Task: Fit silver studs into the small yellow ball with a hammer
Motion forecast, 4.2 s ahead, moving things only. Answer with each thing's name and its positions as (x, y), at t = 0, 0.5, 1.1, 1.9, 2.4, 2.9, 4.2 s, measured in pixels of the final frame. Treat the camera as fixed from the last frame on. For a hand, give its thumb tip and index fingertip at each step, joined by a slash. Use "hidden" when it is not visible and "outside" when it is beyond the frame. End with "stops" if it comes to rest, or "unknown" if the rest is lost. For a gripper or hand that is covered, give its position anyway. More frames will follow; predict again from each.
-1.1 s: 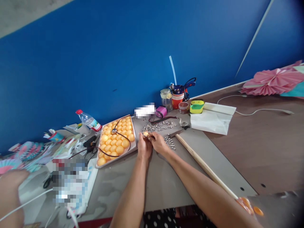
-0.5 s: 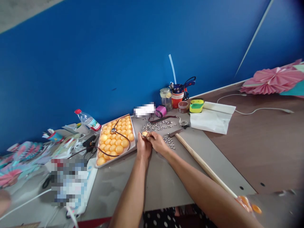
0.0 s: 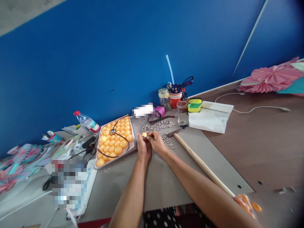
small yellow ball: (144, 135) (143, 135) (142, 136) (144, 135) (145, 135) (143, 138) (143, 155)
wooden-handled hammer: (199, 161) (199, 161) (199, 161) (199, 161) (199, 161) (199, 161) (190, 155)
right hand: (148, 137)/(148, 137) (147, 138)/(148, 138) (150, 133)/(152, 134) (151, 131)/(153, 133) (152, 131)/(153, 133) (151, 131)/(153, 133) (186, 154)/(184, 147)

